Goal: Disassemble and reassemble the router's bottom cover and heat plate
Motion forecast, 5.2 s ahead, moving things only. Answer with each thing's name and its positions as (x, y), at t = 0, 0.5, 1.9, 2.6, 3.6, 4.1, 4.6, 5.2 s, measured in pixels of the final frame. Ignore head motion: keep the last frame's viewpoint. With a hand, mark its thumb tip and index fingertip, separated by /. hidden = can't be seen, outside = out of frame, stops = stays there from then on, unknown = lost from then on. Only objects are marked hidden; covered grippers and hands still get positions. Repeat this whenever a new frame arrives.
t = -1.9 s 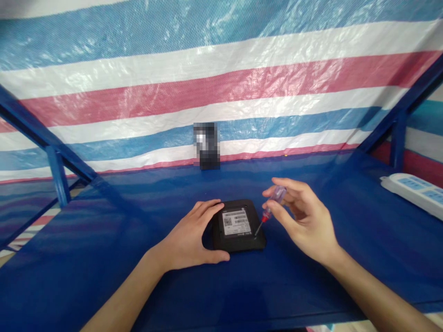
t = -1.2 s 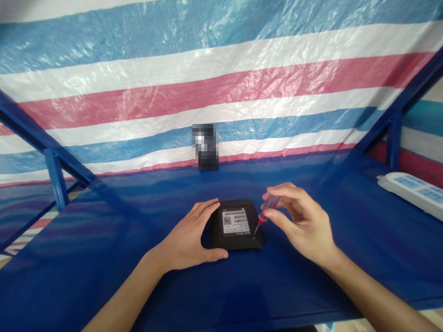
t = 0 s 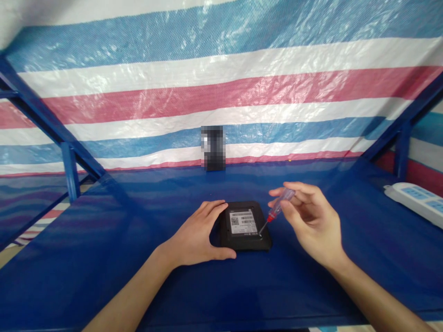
clear-handled screwdriver with red collar: (272, 216) (275, 216) (286, 203) (242, 215) (242, 217) (251, 210) (270, 215) (292, 221)
left hand: (233, 254)/(230, 205) (234, 255)/(230, 205) (254, 263)/(260, 229) (242, 263)/(237, 207) (243, 262)/(238, 208) (242, 264)/(236, 207) (236, 269)/(235, 207) (232, 261)/(236, 205)
right hand: (281, 201)/(285, 187) (283, 202)/(288, 190) (298, 189)/(306, 179) (250, 201)/(252, 187) (248, 209)/(249, 195) (260, 195)/(264, 181) unknown

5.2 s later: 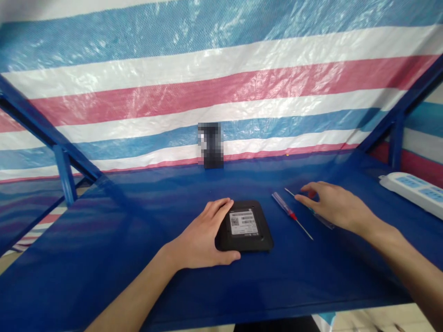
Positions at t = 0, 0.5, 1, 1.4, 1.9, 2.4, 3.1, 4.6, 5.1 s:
clear-handled screwdriver with teal collar: (314, 213) (317, 214) (345, 214) (288, 240) (278, 241) (244, 249) (262, 242) hidden (295, 245)
right hand: (296, 194)/(302, 193) (319, 219)/(326, 219) (369, 204)/(365, 205) (321, 219)/(320, 212) (313, 216)/(327, 216) (300, 217)/(315, 222) (313, 221)/(326, 226) (284, 220)/(305, 230) (313, 227)/(316, 234)

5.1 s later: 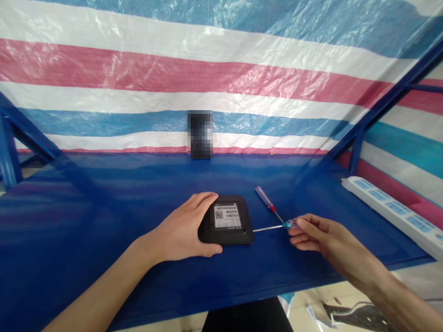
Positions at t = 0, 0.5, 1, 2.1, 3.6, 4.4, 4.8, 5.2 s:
clear-handled screwdriver with teal collar: (288, 225) (305, 202) (284, 198) (282, 200) (285, 196) (282, 192) (281, 194) (278, 192)
left hand: (217, 245)/(218, 195) (216, 244)/(218, 194) (211, 244)/(218, 196) (209, 242)/(217, 196) (208, 239)/(216, 194) (209, 244)/(214, 195) stops
right hand: (292, 216)/(292, 224) (316, 193)/(314, 202) (292, 188)/(296, 199) (282, 191)/(288, 196) (289, 185)/(292, 193) (285, 180)/(291, 192) (285, 183)/(292, 193) (280, 182)/(289, 193)

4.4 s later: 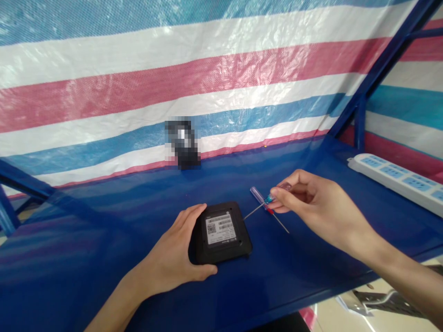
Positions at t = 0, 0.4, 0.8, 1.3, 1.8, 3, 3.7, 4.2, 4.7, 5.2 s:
clear-handled screwdriver with teal collar: (269, 199) (269, 201) (264, 201) (275, 204) (280, 190) (270, 194) (252, 190) (275, 199) (281, 189) (306, 206)
right hand: (266, 188)/(281, 195) (268, 190)/(283, 195) (261, 191)/(278, 197) (273, 194)/(282, 199) (281, 178)/(291, 184) (268, 182)/(280, 190) (245, 190)/(258, 194) (277, 190)/(284, 194) (286, 179)/(293, 184) (283, 187)/(285, 187)

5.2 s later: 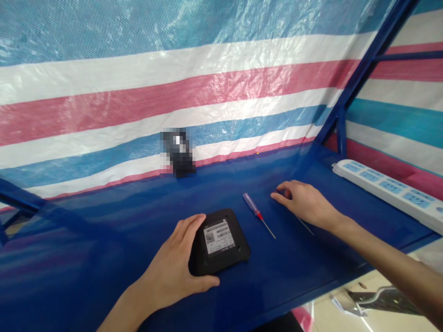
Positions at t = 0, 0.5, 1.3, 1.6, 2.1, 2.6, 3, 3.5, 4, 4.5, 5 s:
clear-handled screwdriver with red collar: (258, 214) (243, 195) (221, 206) (223, 205) (219, 206) (223, 204) (235, 204) (230, 209) (225, 217) (230, 221) (235, 222)
clear-handled screwdriver with teal collar: (294, 210) (291, 214) (283, 225) stops
left hand: (206, 274)/(205, 217) (214, 286)/(208, 221) (215, 284)/(211, 220) (214, 285)/(209, 222) (216, 285)/(209, 221) (216, 284)/(209, 221) (212, 280)/(208, 218) (211, 279)/(209, 219) (207, 274)/(208, 221) stops
right hand: (273, 193)/(275, 193) (237, 182)/(238, 181) (225, 199)/(222, 190) (230, 196)/(223, 186) (226, 200)/(221, 190) (227, 195)/(227, 184) (244, 194)/(245, 180) (241, 207)/(235, 197) (238, 227)/(230, 225) (249, 232)/(243, 233) (250, 235)/(249, 236)

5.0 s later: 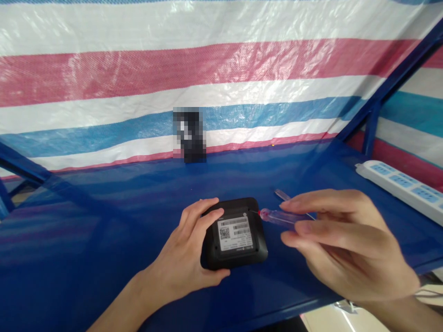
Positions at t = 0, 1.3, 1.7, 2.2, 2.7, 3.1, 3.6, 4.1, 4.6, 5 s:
clear-handled screwdriver with red collar: (269, 215) (266, 208) (264, 206) (282, 199) (269, 203) (256, 209) (258, 208) (259, 202) (260, 205) (274, 199)
right hand: (283, 231)/(290, 233) (281, 218)/(275, 215) (271, 216)/(268, 208) (297, 208)/(313, 188) (277, 209)/(285, 197) (264, 217)/(260, 213) (264, 219)/(261, 220) (270, 210)/(260, 203) (267, 211)/(257, 201) (287, 202)/(298, 183)

